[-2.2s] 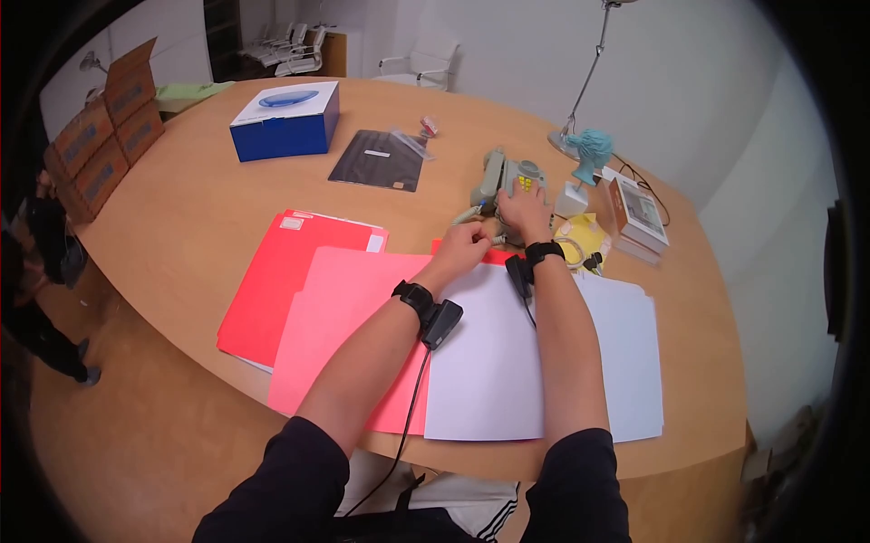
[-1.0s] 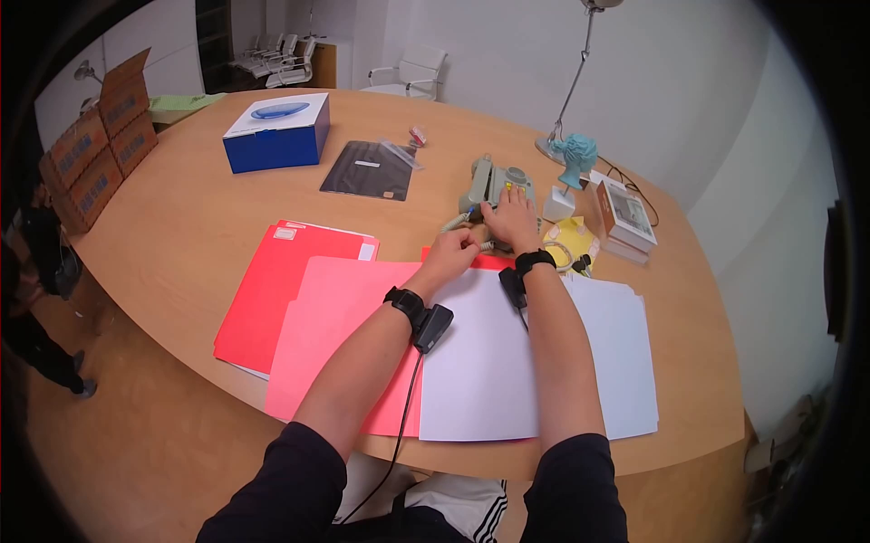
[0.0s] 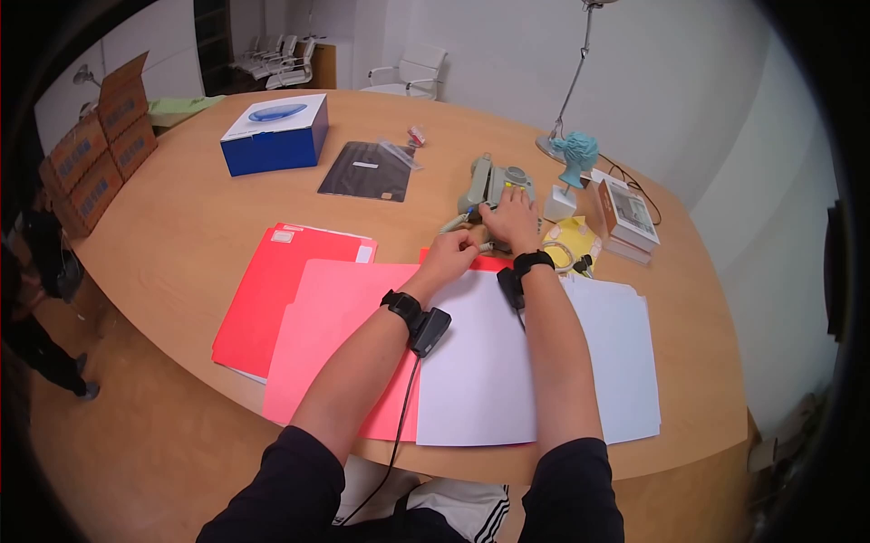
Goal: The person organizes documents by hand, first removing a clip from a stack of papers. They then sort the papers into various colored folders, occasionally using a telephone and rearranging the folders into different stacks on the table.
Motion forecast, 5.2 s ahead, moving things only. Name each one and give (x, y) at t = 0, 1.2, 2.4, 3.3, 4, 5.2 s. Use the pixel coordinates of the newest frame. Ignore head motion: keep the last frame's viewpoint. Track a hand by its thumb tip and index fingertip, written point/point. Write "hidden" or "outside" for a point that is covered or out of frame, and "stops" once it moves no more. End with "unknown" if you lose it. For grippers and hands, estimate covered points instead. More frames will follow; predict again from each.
left hand: (474, 249)/(472, 251) (474, 249)/(472, 251) (475, 249)/(473, 251) (474, 246)/(475, 248) (479, 342)/(475, 323) (253, 375)/(233, 346)

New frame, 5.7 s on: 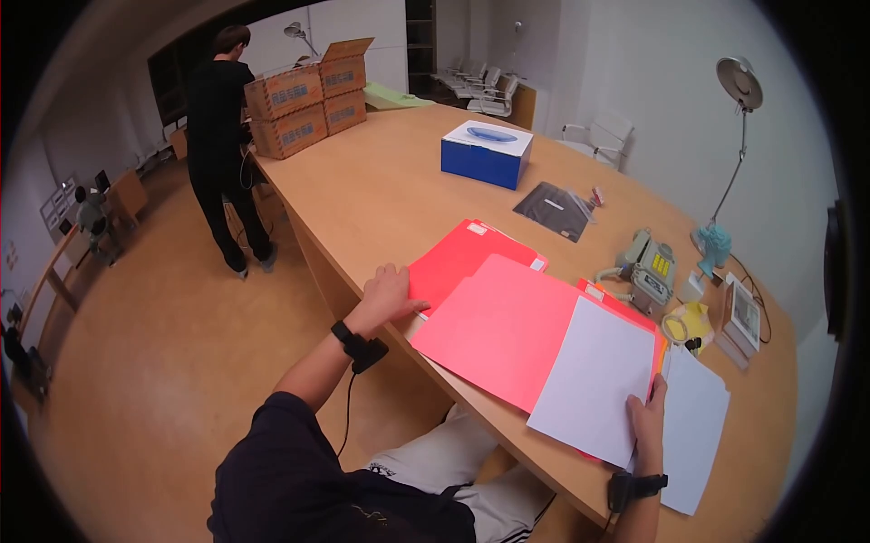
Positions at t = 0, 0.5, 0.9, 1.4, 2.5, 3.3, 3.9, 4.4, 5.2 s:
red folder with pink interior: (514, 331) (514, 331) (532, 313) (611, 430) (557, 421) stops
red folder with white label: (454, 266) (455, 259) (474, 220) (619, 320) (605, 375) (594, 327) (538, 338) stops
red folder with labeled tab: hidden hidden hidden (486, 285) (486, 285) (486, 285) (486, 285) (461, 263) (421, 226)
white paper sheet: (598, 379) (602, 378) (606, 378) (674, 416) (688, 428) stops
white paper sheet: hidden hidden hidden (587, 407) (582, 449) (582, 449) (598, 377) (598, 376) (623, 389)
left hand: (424, 303)/(401, 276) (412, 278)/(404, 271) (412, 262)/(409, 259) (548, 316)/(549, 302) (562, 426)/(563, 398) (542, 354)/(543, 351) (457, 317)/(447, 318) (425, 288)/(402, 270) (359, 244)/(357, 246)
right hand: (633, 401)/(657, 373) (630, 401)/(660, 373) (630, 406)/(657, 389) (698, 414)/(708, 399) (686, 490)/(701, 466) (590, 469)/(605, 439) (599, 459)/(609, 442) (599, 459)/(608, 440) (669, 455)/(665, 435)

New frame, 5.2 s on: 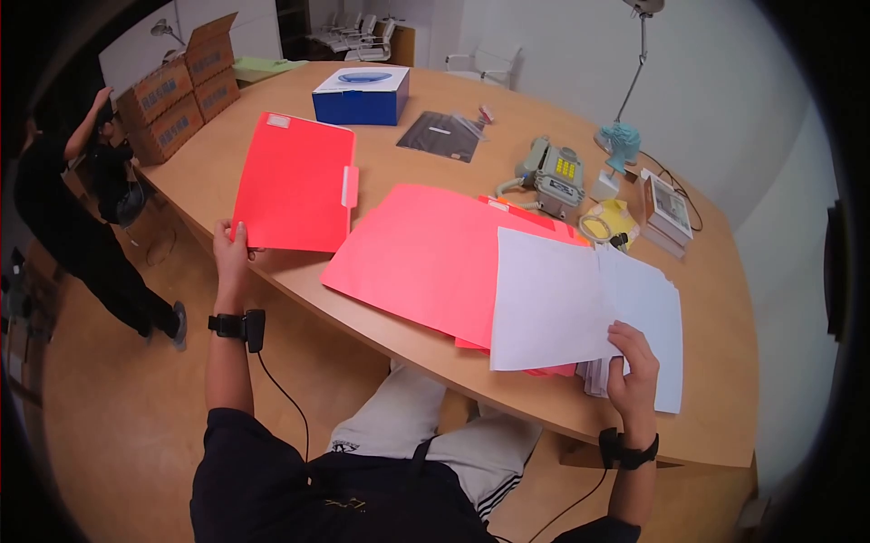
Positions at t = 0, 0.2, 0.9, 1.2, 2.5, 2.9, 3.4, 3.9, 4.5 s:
red folder with white label: (442, 265) (442, 265) (442, 265) (442, 265) (451, 259) (512, 273) (501, 289) (494, 270) (486, 249)
red folder with labeled tab: (295, 183) (270, 163) (437, 236) (495, 248) (611, 305) (639, 324) (608, 302) (528, 287) (538, 288)
white paper sheet: (551, 299) (592, 299) (645, 330) (641, 326) (680, 379) stops
left hand: (242, 221)/(241, 225) (214, 222)/(215, 224) (333, 254)/(339, 251) (402, 289)/(406, 278) (378, 300)/(386, 272) (432, 331)/(448, 304) (443, 354)/(443, 293) (456, 346)/(447, 303) (448, 321)/(440, 298)
right hand: (624, 357)/(614, 338) (651, 359)/(642, 341) (686, 394)/(678, 386) (674, 381)/(670, 365) (637, 379)/(637, 361) (654, 395)/(654, 373) (641, 376)/(641, 355) (583, 333)/(577, 320) (576, 355)/(572, 350)

